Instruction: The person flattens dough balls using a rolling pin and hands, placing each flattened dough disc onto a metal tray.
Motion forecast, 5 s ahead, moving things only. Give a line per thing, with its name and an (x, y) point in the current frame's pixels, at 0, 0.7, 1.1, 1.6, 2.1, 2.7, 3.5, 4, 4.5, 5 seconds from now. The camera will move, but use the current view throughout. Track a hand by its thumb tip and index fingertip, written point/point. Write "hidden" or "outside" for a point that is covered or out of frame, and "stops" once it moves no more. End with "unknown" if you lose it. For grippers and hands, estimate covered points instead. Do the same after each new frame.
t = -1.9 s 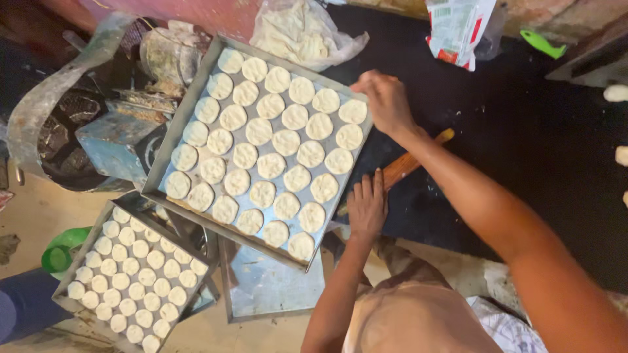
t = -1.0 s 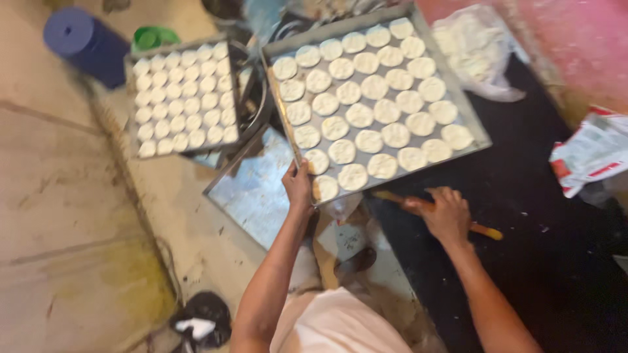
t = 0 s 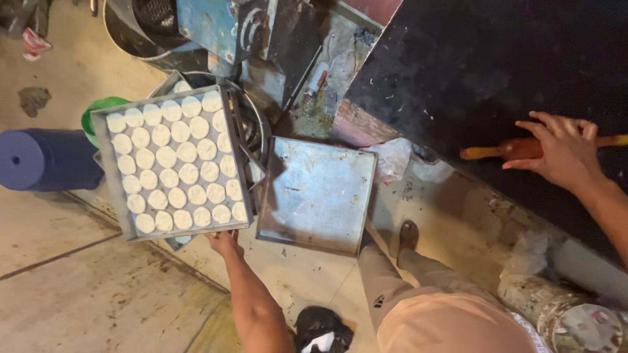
metal tray full of dough discs: (175, 162) hidden hidden hidden hidden (230, 172) stops
wooden rolling pin: (545, 148) (546, 187) (599, 209) (583, 210) (598, 224) (605, 215) (586, 189) (518, 143) (525, 143) (524, 141)
stained metal baking tray: hidden outside outside outside outside (370, 114) (418, 88) stops
small dough piece: hidden outside outside outside outside outside outside (559, 160) (575, 153) (575, 157)
left hand: (224, 227)/(202, 221) (611, 188)/outside outside outside outside (299, 139)/(303, 140) (558, 194)/(572, 167) (496, 158)/(496, 134) (500, 158)/(501, 132) (497, 158)/(500, 131)
right hand: (505, 171)/(523, 126) (524, 200)/(552, 172) (564, 216)/(588, 200) (576, 218)/(596, 198) (569, 229)/(606, 208) (577, 215)/(619, 197) outside (580, 173)/(576, 153) (592, 163)/(589, 148) (592, 177)/(592, 153)

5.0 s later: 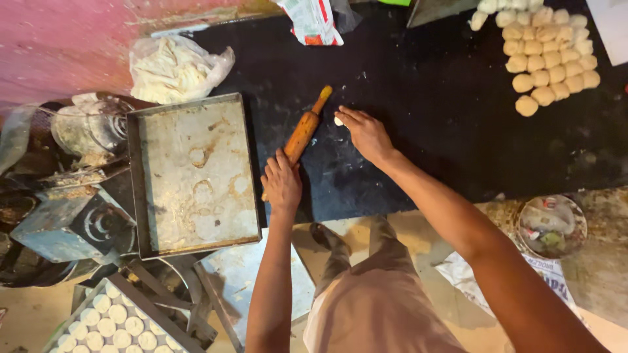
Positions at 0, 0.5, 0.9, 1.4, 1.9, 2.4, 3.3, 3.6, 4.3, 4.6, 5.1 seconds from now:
wooden rolling pin: (299, 140) (301, 143) (306, 142) (304, 134) (334, 151) (326, 169) (305, 158) (308, 161) (315, 157) (310, 138) (313, 130)
small dough piece: (341, 119) (345, 145) (344, 151) (346, 140) (350, 141) (344, 140) (242, 222) (247, 225) (261, 218) stops
small dough piece: (478, 20) (478, 20) (478, 20) (478, 20) (478, 20) (478, 20) (478, 20) (478, 20) (478, 20) (481, 3) (389, 110)
left hand: (296, 164)/(277, 149) (302, 159)/(278, 143) (309, 152)/(287, 150) (309, 152)/(287, 145) (336, 163)/(314, 150) (325, 185)/(309, 166) (305, 177)/(286, 172) (307, 177)/(291, 170) (314, 172)/(296, 169) (315, 150)/(293, 146) (319, 144)/(299, 143)
right hand: (354, 126)/(339, 113) (335, 185)/(339, 145) (340, 152)/(339, 136) (333, 177)/(339, 139) (362, 115)/(359, 106) (364, 121)/(365, 106) (244, 209)/(233, 212) (242, 220)/(235, 209) (362, 118)/(363, 115) (478, 18)/outside (399, 127)/(390, 104)

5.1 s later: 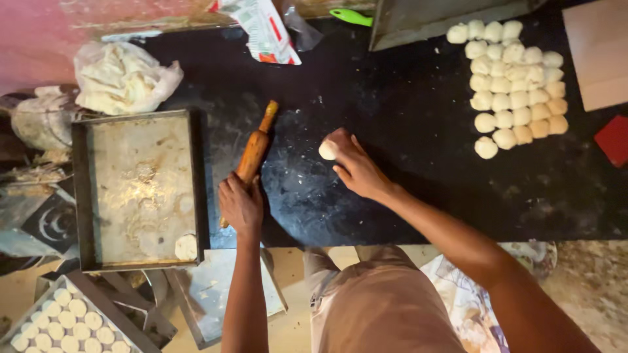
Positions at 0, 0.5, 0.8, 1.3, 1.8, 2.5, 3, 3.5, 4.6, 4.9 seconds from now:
wooden rolling pin: (250, 161) (252, 160) (254, 159) (261, 158) (284, 170) (257, 176) (259, 186) (282, 180) (274, 160) (275, 160)
small dough piece: (329, 149) (306, 168) (290, 155) (300, 169) (305, 170) (194, 237) (160, 252) (173, 255) stops
small dough piece: (486, 147) (486, 147) (486, 147) (486, 147) (486, 147) (486, 147) (486, 147) (486, 147) (343, 165) (318, 176)
left hand: (256, 176)/(233, 174) (258, 179)/(234, 172) (259, 179)/(235, 170) (267, 172)/(245, 168) (288, 178)/(263, 157) (256, 200)/(239, 196) (261, 204)/(247, 196) (268, 210)/(259, 210) (278, 174)/(253, 170) (279, 176)/(254, 171)
right hand: (336, 169)/(326, 147) (313, 177)/(303, 156) (298, 158)/(287, 150) (301, 196)/(299, 166) (313, 133)/(314, 130) (210, 225)/(205, 226) (177, 248)/(157, 246) (222, 198)/(224, 192) (344, 179)/(339, 157) (330, 182)/(307, 181)

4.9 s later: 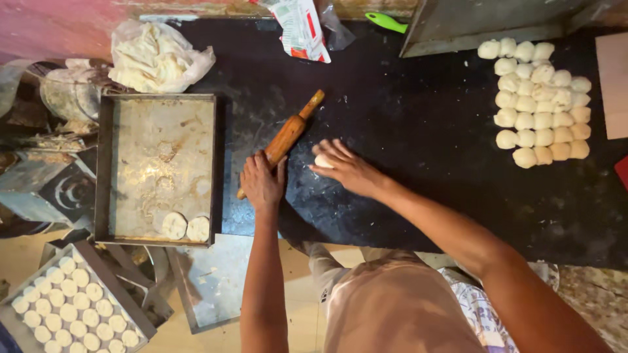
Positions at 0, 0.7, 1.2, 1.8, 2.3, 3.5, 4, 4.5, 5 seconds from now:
wooden rolling pin: (283, 142) (289, 144) (305, 158) (279, 173) (310, 196) hidden hidden (283, 144) (255, 147)
small dough piece: (323, 161) (322, 159) (321, 159) (293, 159) (291, 159) (441, 157) (441, 157) (441, 157) (286, 157)
left hand: (284, 159)/(261, 151) (290, 161)/(268, 151) (303, 162)/(280, 148) (273, 191)/(257, 175) (303, 207)/(296, 187) (337, 179)/(322, 163) (359, 176)/(346, 159) (273, 168)/(261, 152) (253, 171)/(233, 157)
right hand: (334, 169)/(312, 165) (313, 203)/(314, 152) (333, 125)/(331, 122) (322, 138)/(330, 111) (297, 151)/(308, 138) (388, 185)/(399, 164) (366, 183)/(371, 159) (370, 195)/(379, 183) (296, 148)/(297, 142)

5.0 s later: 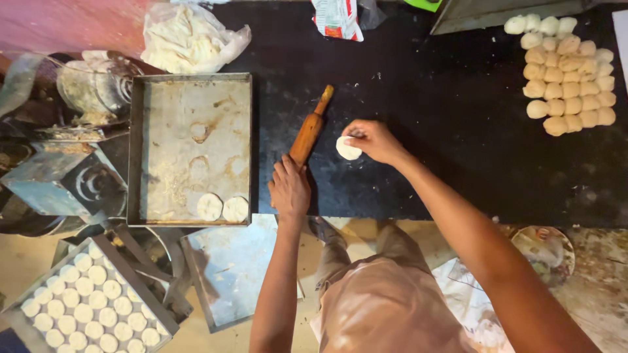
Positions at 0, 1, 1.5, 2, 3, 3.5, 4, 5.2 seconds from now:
wooden rolling pin: (304, 142) (325, 162) (308, 149) (318, 156) (321, 159) (308, 157) (322, 151) (359, 144)
small dough piece: (348, 147) (339, 136) (297, 185) (194, 219) (218, 217) stops
small dough piece: (537, 109) (537, 109) hidden hidden (552, 103) (448, 126) (429, 122) (380, 155)
left hand: (303, 167)/(283, 154) (318, 175)/(303, 153) (301, 180)/(282, 165) (313, 174)/(294, 164) (322, 175)/(301, 165) (314, 175)/(294, 168) (324, 169)/(305, 157) (355, 148)/(332, 135)
right hand: (348, 139)/(347, 133) (357, 118)/(356, 106) (296, 175)/(289, 173) (200, 207)/(191, 212) (545, 97)/(554, 82) (446, 141)/(444, 119) (428, 144)/(422, 128) (394, 108)/(390, 103)

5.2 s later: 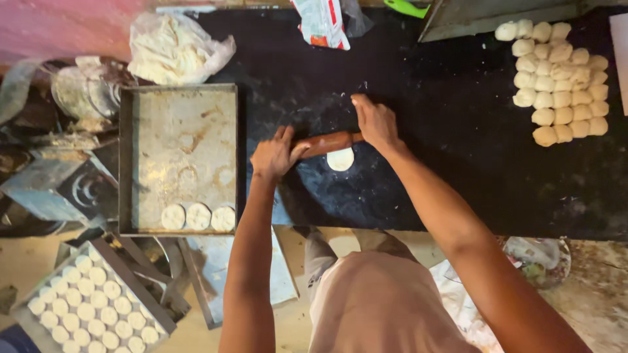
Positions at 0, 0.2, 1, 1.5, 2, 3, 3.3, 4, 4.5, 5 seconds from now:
wooden rolling pin: (319, 145) (319, 171) (306, 157) (317, 157) (314, 160) (299, 124) (299, 126) (303, 118) (312, 126) (310, 128)
small dough piece: (339, 158) (335, 146) (186, 200) (139, 217) (153, 211) stops
small dough piece: (524, 97) (524, 97) hidden hidden hidden (379, 132) (371, 113) (345, 139) (354, 143) (350, 151)
left hand: (312, 149)/(293, 134) (316, 184)/(300, 156) (298, 179)/(291, 175) (306, 180)/(297, 162) (304, 183)/(290, 176) (299, 149)/(279, 137) (297, 145)/(276, 136) (303, 143)/(282, 132) (308, 144)/(288, 129) (309, 144)/(288, 132)
right hand: (357, 110)/(354, 104) (359, 142)/(359, 128) (186, 192)/(188, 193) (146, 202)/(132, 205) (336, 138)/(339, 152) (390, 139)/(382, 131) (375, 121)/(364, 109) (353, 148)/(336, 141) (343, 183)/(349, 146) (349, 147)/(349, 142)

